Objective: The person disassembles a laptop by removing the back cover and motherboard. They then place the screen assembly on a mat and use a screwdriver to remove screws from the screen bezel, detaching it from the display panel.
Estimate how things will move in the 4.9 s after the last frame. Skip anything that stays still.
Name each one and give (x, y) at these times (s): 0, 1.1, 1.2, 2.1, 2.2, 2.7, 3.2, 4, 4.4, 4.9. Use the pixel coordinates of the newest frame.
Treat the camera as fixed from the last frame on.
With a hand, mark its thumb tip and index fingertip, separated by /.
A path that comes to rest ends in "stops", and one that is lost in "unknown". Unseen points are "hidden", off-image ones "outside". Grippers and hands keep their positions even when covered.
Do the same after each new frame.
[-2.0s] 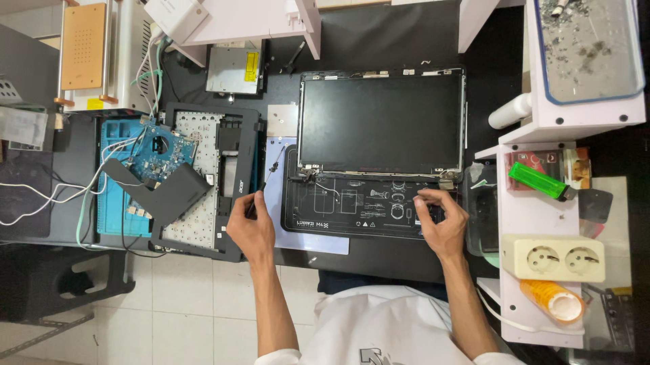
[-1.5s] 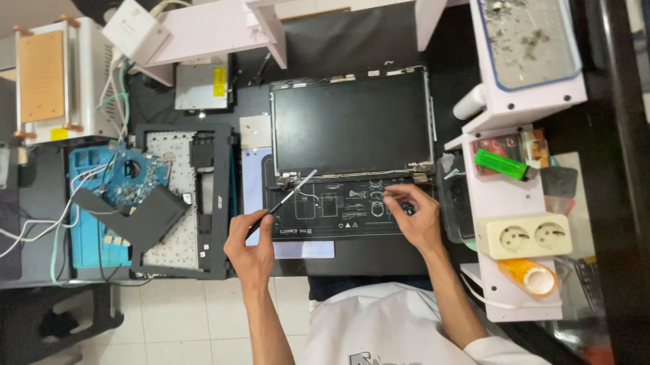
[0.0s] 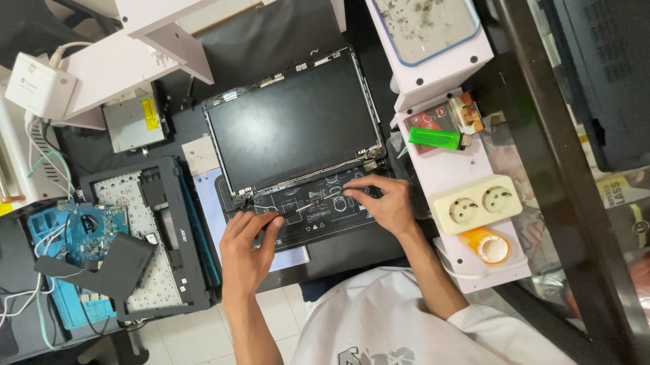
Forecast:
black-handled screwdriver: (292, 213) (308, 196) (307, 194) (335, 163) (342, 162) (353, 159) (363, 159) hidden hidden hidden
left hand: (280, 219)/(274, 216) (292, 201)/(286, 195) (292, 201)/(286, 195) (326, 166)/(319, 165) (335, 165)/(328, 165) (348, 162)/(340, 164) (344, 168)/(351, 161) (360, 173)/(370, 162) (367, 170)/(371, 166) (370, 165)/(368, 166)
right hand: (348, 192)/(350, 184) (359, 192)/(360, 180) (359, 191)/(360, 180) (369, 186)/(371, 175) (368, 189)/(368, 182) (367, 190)/(367, 184) (369, 189)/(370, 184) (371, 190)/(373, 183) stops

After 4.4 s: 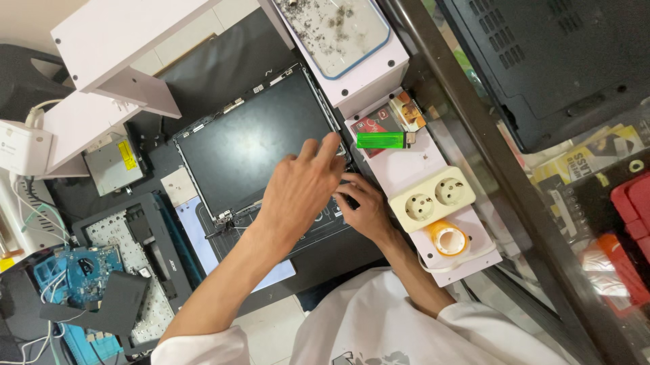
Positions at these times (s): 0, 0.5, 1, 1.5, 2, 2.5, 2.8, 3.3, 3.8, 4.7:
black-handled screwdriver: hidden hidden hidden hidden (192, 235) (177, 239) (198, 254) (267, 249) stops
left hand: (317, 176)/(318, 173) (320, 172)/(318, 173) (323, 175)/(322, 169) (324, 174)/(321, 170) (188, 239)/(188, 238) (175, 253)/(177, 252) (193, 267)/(194, 263) (258, 261)/(254, 253) (260, 257)/(256, 249) (261, 256)/(258, 247)
right hand: (336, 195)/(336, 188) (337, 195)/(338, 189) (339, 196)/(340, 182) (339, 194)/(338, 179) (339, 200)/(331, 186) (341, 206)/(332, 183) (331, 211)/(330, 193) (326, 209)/(321, 199) (332, 205)/(327, 198) (334, 208)/(327, 195)

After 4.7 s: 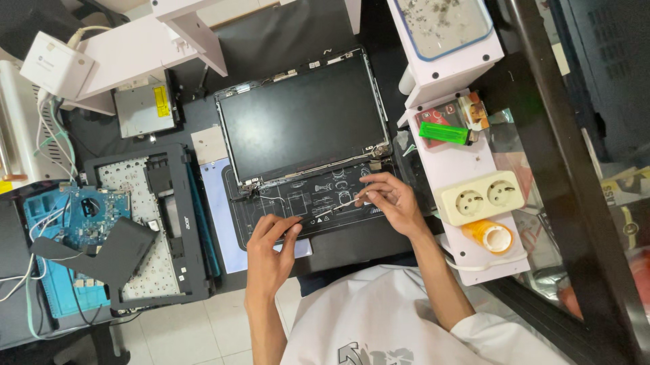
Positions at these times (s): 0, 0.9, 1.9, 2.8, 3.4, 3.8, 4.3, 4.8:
black-handled screwdriver: (310, 217) (317, 209) (379, 153) hidden hidden hidden hidden hidden
left hand: (300, 225)/(298, 217) (307, 215)/(305, 207) (362, 161)/(368, 153) (391, 158)/(390, 154) (388, 139)/(388, 134) (394, 135)/(395, 126) (391, 151)/(391, 150) (432, 149)/(407, 146)
right hand: (369, 194)/(364, 182) (369, 196)/(362, 182) (389, 187)/(388, 177) (389, 185)/(389, 177) (388, 187)/(389, 181) (387, 186)/(389, 181) (387, 186)/(390, 185) (385, 186)/(387, 180)

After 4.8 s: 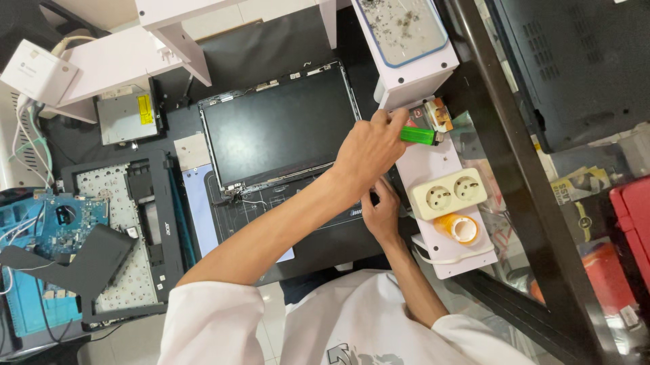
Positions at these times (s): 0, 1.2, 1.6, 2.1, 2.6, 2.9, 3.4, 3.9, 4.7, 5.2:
black-handled screwdriver: hidden (189, 217) (187, 211) (199, 223) (208, 232) (214, 233) (236, 236) (242, 238) (240, 237) (221, 238)
left hand: (404, 148)/(382, 145) (186, 228)/(187, 226) (182, 224)/(181, 222) (190, 238)/(193, 232) (200, 245)/(203, 240) (207, 243)/(209, 238) (227, 247)/(226, 240) (233, 250)/(233, 243) (231, 247)/(231, 240) (212, 248)/(208, 242)
right hand: (362, 186)/(364, 180) (344, 196)/(340, 190) (265, 216)/(256, 188) (252, 208)/(243, 190) (255, 204)/(247, 191) (251, 204)/(245, 186) (282, 193)/(274, 182) (289, 189)/(283, 183) (288, 192)/(282, 182) (270, 195)/(266, 174)

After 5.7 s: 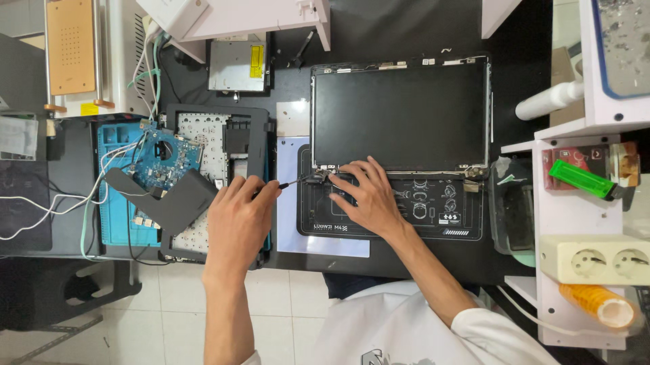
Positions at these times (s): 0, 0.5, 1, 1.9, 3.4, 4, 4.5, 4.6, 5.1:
black-handled screwdriver: (285, 186) (297, 177) (315, 172) hidden hidden (303, 172) (257, 199) (256, 198) (262, 191)
left hand: (276, 191)/(275, 184) (289, 182)/(288, 177) (300, 189)/(308, 179) (319, 170)/(319, 163) (322, 167)/(320, 165) (295, 174)/(290, 172) (250, 208)/(250, 211) (251, 207)/(250, 211) (255, 199)/(256, 201)

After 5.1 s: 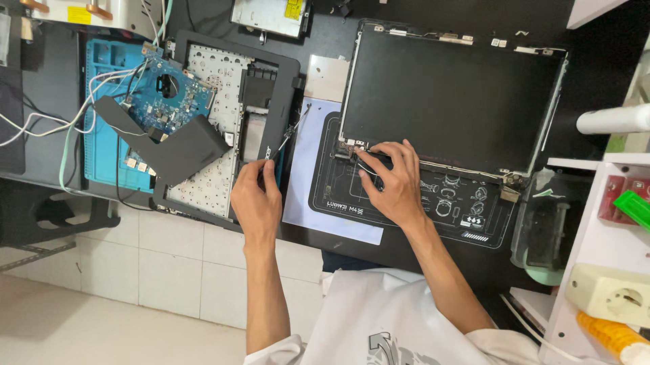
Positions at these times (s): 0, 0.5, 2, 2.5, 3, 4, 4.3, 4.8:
black-handled screwdriver: (276, 155) (279, 180) (281, 190) (320, 211) (340, 214) (346, 208) (343, 206) (339, 207)
left hand: (268, 163)/(267, 165) (270, 188)/(271, 189) (267, 202)/(270, 199) (307, 218)/(306, 216) (328, 220)/(325, 217) (336, 210)/(332, 208) (333, 209)/(329, 207) (330, 211)/(326, 209)
right hand: (362, 175)/(360, 153) (360, 171)/(365, 150) (331, 146)/(328, 125) (380, 176)/(375, 167) (403, 185)/(398, 176) (409, 178)/(404, 167) (407, 177)/(402, 166) (400, 179)/(398, 168)

